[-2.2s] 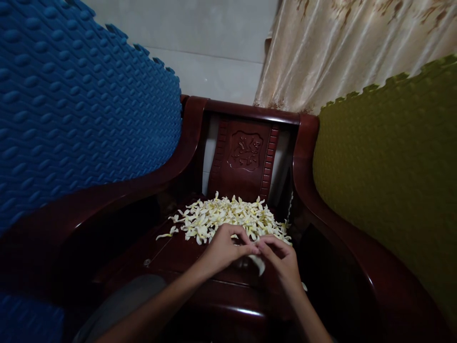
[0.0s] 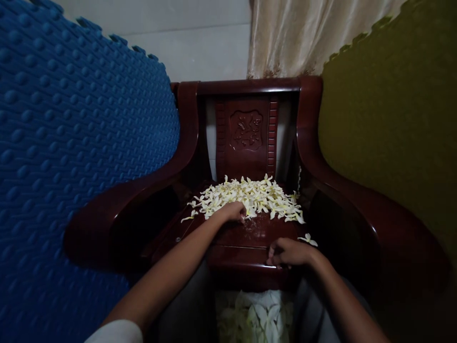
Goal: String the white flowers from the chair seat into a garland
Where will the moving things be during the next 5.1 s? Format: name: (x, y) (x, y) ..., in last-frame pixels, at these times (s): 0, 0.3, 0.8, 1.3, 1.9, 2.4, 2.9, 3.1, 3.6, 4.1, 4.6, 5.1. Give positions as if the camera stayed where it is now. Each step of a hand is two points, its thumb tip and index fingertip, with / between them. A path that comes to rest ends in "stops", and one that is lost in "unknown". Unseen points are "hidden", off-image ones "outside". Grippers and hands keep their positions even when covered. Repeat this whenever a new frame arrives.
white flower with yellow centre: hidden hidden (268, 206) (278, 215) (260, 240) (256, 220) (263, 218) (264, 215) (263, 215) (274, 214) (277, 216) (268, 210)
left hand: (245, 226)/(246, 218) (256, 210)/(254, 209) (272, 209)/(271, 200) (276, 218)/(273, 193) (258, 201)/(257, 200) (259, 211)/(257, 211) (263, 209)/(263, 200) (264, 207)/(263, 202) (264, 208)/(263, 208) (271, 210)/(265, 194) (276, 219)/(283, 212) (269, 209)/(274, 207)
right hand: (268, 264)/(272, 264) (267, 227)/(268, 219) (271, 214)/(270, 217) (280, 209)/(277, 215) (271, 244)/(270, 247) (264, 229)/(258, 225) (268, 223)/(264, 221) (269, 223)/(265, 220) (266, 226)/(263, 222) (275, 216)/(271, 216) (286, 207)/(277, 222) (290, 204)/(276, 212)

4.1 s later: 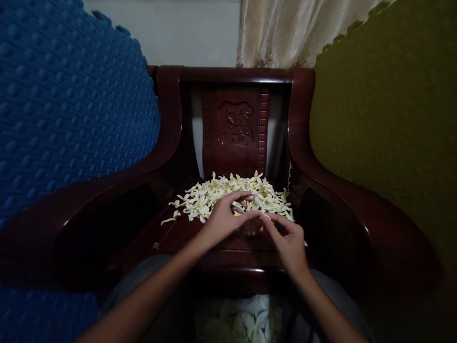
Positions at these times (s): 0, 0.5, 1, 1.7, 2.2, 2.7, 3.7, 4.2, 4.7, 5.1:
white flower with yellow centre: (263, 215) (266, 217) (256, 211) (250, 213) (250, 212) (256, 217) (254, 224) (260, 229) (255, 230) (261, 236)
left hand: (259, 211)/(254, 193) (265, 221)/(272, 213) (257, 210)/(263, 207) (256, 200)/(257, 207) (249, 198)/(253, 197) (256, 209)/(256, 208) (260, 211)/(260, 223) (268, 222)/(271, 225) (261, 220)/(266, 225) (267, 227)/(270, 234)
right hand: (264, 218)/(259, 218) (276, 208)/(266, 224) (281, 205)/(265, 213) (259, 225)/(258, 209) (261, 220)/(256, 211) (259, 225)/(253, 215) (264, 220)/(259, 216) (270, 218)/(263, 212) (268, 218)/(264, 218) (272, 220)/(270, 220)

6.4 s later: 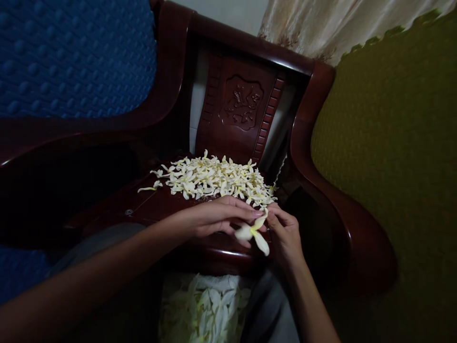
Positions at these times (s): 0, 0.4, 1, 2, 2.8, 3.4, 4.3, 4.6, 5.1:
white flower with yellow centre: (253, 232) (244, 229) (250, 226) (264, 214) (256, 232) (255, 228) (269, 205) (277, 212) (265, 216)
white flower with broad petals: hidden hidden hidden hidden hidden hidden (252, 211) (243, 212) (247, 224)
left hand: (264, 219)/(267, 224) (265, 224)/(257, 220) (271, 214)/(262, 223) (261, 207)/(258, 222) (265, 221)/(260, 223) (266, 214)/(261, 224) (253, 200)/(248, 215) (244, 189)/(240, 203) (257, 207)/(245, 210)
right hand: (266, 213)/(261, 216) (262, 215)/(256, 215) (260, 223)/(264, 214) (278, 205)/(272, 203) (263, 215)/(259, 215) (262, 212)/(258, 210) (283, 205)/(281, 209) (286, 205)/(283, 204) (277, 206)/(274, 206)

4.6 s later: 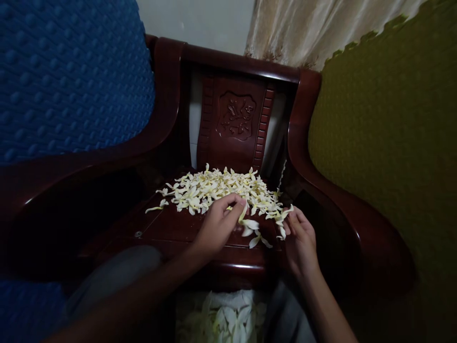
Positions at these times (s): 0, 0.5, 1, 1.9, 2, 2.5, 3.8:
white flower with yellow centre: (282, 219) (271, 224) (277, 244) (257, 235) (282, 227) (271, 250) (239, 247)
white flower with broad petals: (248, 224) (253, 235) (241, 234) (248, 243) (248, 240) hidden hidden
left hand: (246, 201)/(244, 215) (261, 217)/(250, 221) (261, 214)/(238, 221) (267, 216)/(264, 239) (264, 215)/(257, 236) (247, 259)/(234, 264) (241, 208)/(239, 220)
right hand: (290, 211)/(287, 210) (281, 213)/(278, 214) (271, 226)/(267, 211) (271, 218)/(268, 222) (283, 215)/(280, 217) (260, 233)/(257, 232) (233, 280)/(232, 263)

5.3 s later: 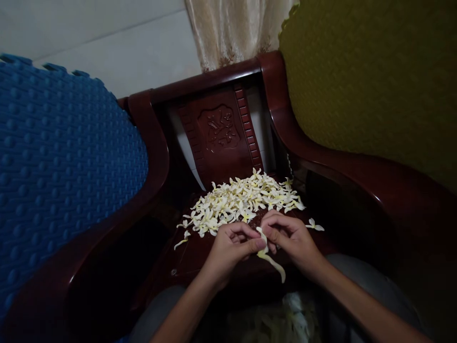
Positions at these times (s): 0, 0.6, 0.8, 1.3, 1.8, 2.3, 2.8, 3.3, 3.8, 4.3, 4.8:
white flower with yellow centre: (266, 253) (258, 250) (265, 247) (256, 238) (268, 236) (262, 239) (273, 251) (263, 240) (266, 242) stops
left hand: (269, 242)/(255, 242) (260, 224)/(260, 229) (266, 230)/(260, 230) (257, 220)/(254, 232) (266, 223)/(263, 223) (263, 228)/(257, 228) (272, 240)/(268, 237) (263, 231)/(258, 234) (266, 233)/(261, 236) (265, 237)/(262, 242) (265, 237)/(263, 240)
right hand: (263, 230)/(262, 236) (262, 226)/(260, 232) (265, 223)/(264, 230) (258, 232)/(257, 222) (266, 224)/(263, 217) (259, 236)/(262, 221) (268, 236)/(269, 233) (263, 234)/(258, 226) (264, 234)/(261, 228) (265, 233)/(260, 233) (267, 231)/(262, 232)

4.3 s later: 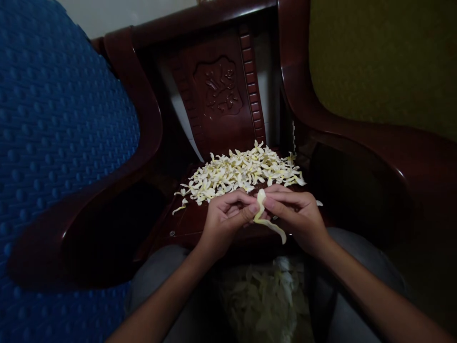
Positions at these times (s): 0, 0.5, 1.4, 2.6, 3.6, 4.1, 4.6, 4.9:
white flower with yellow centre: (262, 216) (263, 215) (265, 209) (266, 205) (270, 197) stops
left hand: (262, 207)/(259, 212) (263, 207)/(259, 209) (265, 203)/(264, 205) (261, 197)/(261, 202) (259, 190)/(243, 183) (256, 191)/(248, 182) (252, 191)/(247, 192) (250, 187)/(248, 201)
right hand: (263, 203)/(258, 202) (265, 201)/(260, 202) (270, 204)/(270, 198) (272, 200)/(275, 202) (284, 190)/(286, 192) (292, 184)/(293, 186) stops

